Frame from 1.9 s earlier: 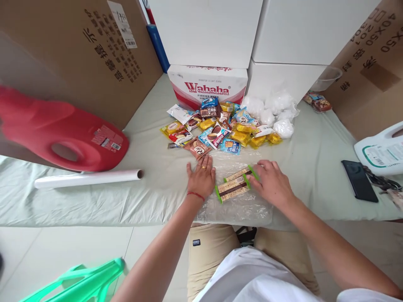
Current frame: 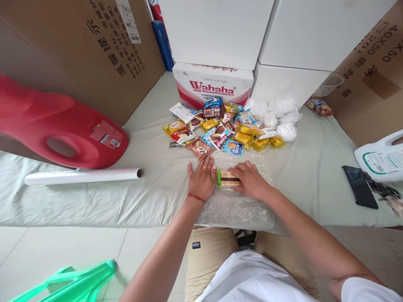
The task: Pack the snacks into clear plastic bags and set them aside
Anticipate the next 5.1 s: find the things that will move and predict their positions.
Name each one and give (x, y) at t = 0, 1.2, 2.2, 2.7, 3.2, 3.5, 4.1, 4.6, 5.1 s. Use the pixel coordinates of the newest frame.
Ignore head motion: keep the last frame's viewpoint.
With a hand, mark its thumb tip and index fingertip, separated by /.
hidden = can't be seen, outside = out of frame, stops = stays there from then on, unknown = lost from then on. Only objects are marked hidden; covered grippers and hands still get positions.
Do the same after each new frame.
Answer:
clear plastic sheet: (238, 193) (238, 197) (241, 186) (242, 186) (234, 179) (233, 179) (238, 182) (237, 180) (237, 179)
left hand: (214, 166)/(213, 157) (205, 227)/(213, 220) (227, 179)/(219, 176) (230, 174)/(219, 173) (203, 167)/(200, 173) (195, 165)/(189, 164) (220, 199)/(215, 197) (208, 185)/(205, 187) (205, 176)/(200, 173)
right hand: (234, 188)/(228, 172) (272, 223)/(265, 217) (268, 188)/(261, 189) (266, 180)/(261, 183) (261, 166)/(260, 170) (257, 166)/(258, 170) (261, 170)/(261, 174) (260, 168)/(260, 171) (257, 167)/(259, 169)

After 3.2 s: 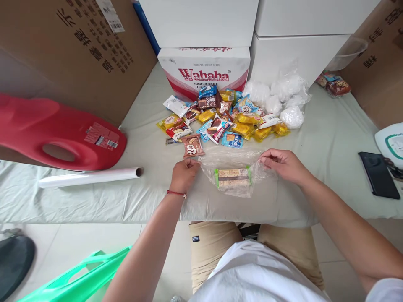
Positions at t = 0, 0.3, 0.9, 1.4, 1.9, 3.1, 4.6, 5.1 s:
clear plastic sheet: (234, 174) (233, 174) (238, 176) (238, 175) (237, 173) (237, 176) (237, 179) (242, 179)
left hand: (201, 163)/(197, 169) (191, 162)/(185, 161) (218, 195)/(213, 194) (206, 182)/(203, 184) (203, 173)/(197, 170) (204, 181)/(219, 174) (211, 178)/(208, 180) (224, 178)/(230, 176)
right hand: (260, 160)/(260, 163) (257, 160)/(259, 163) (261, 163)/(262, 167) (261, 161)/(261, 164) (257, 160)/(260, 162) (230, 164)/(229, 166) (229, 188)/(221, 182) (241, 184)/(237, 188)

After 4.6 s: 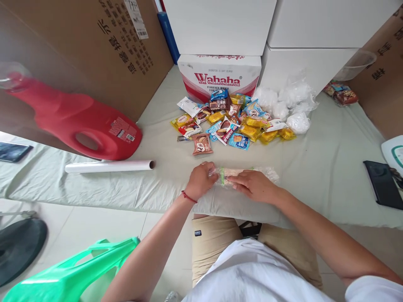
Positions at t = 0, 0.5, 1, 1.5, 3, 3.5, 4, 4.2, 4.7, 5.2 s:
green-ended snack bars: (237, 177) (243, 177) (245, 177) (255, 174) hidden (332, 91) stops
clear plastic sheet: (242, 177) (247, 177) (246, 178) (255, 173) hidden (332, 91) stops
left hand: (218, 175)/(215, 177) (230, 176)/(235, 175) (237, 178)/(228, 174) (256, 188)/(263, 192) unknown
right hand: (235, 185)/(227, 180) (247, 181)/(242, 185) (263, 180)/(264, 178) (264, 178)/(258, 179) unknown

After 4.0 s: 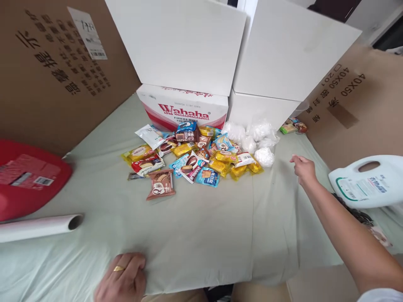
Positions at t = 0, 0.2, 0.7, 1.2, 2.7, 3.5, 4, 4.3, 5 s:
crumpled clear plastic piece: hidden hidden hidden (252, 139) hidden (213, 203) (213, 206) (213, 219) (208, 211)
left hand: (135, 267)/(142, 269) (133, 267)/(142, 270) (132, 265)/(141, 268) (129, 269)/(140, 273) (130, 267)/(142, 271) (208, 206)/(205, 207) (197, 197)/(197, 194) (203, 202)/(203, 199) (202, 203)/(201, 201)
right hand: (293, 155)/(292, 162) (286, 147)/(284, 154) (248, 142)/(250, 141) (254, 136)/(252, 135) unknown

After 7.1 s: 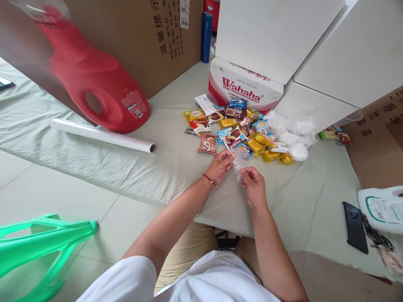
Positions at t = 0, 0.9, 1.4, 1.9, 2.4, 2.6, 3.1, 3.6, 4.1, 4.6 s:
crumpled clear plastic piece: (239, 165) (242, 173) (248, 175) (248, 181) (252, 184) (260, 180) (274, 188) (267, 193) (265, 197) (257, 198)
left hand: (238, 154)/(231, 158) (239, 158)/(234, 161) (241, 166)/(237, 166) (232, 155)/(227, 154) (236, 151)/(230, 151) (229, 154)/(224, 154) (255, 185)/(242, 173) (247, 185)/(246, 184) (245, 186)/(243, 178) (246, 187)/(244, 191)
right hand: (240, 170)/(241, 174) (252, 183)/(251, 184) (256, 170)/(256, 171) (273, 195)/(274, 191) (274, 198)/(272, 197) (274, 199)/(270, 198) (255, 207)/(250, 208) (240, 212)/(233, 214) (235, 214)/(227, 214) (284, 200)/(287, 183)

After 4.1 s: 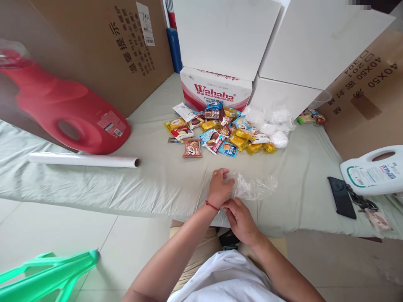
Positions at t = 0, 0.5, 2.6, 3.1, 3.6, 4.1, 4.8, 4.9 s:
crumpled clear plastic piece: (252, 186) (243, 189) (242, 203) hidden hidden hidden hidden hidden
left hand: (232, 181)/(230, 173) (232, 181)/(231, 185) (242, 195)/(246, 200) (285, 259)/(291, 239) (179, 196)/(182, 193) (159, 189)/(164, 187) (163, 192)/(167, 194) (164, 193)/(168, 195)
right hand: (226, 208)/(219, 209) (263, 184)/(264, 168) (275, 223)/(264, 212) (291, 232)/(278, 234) unknown

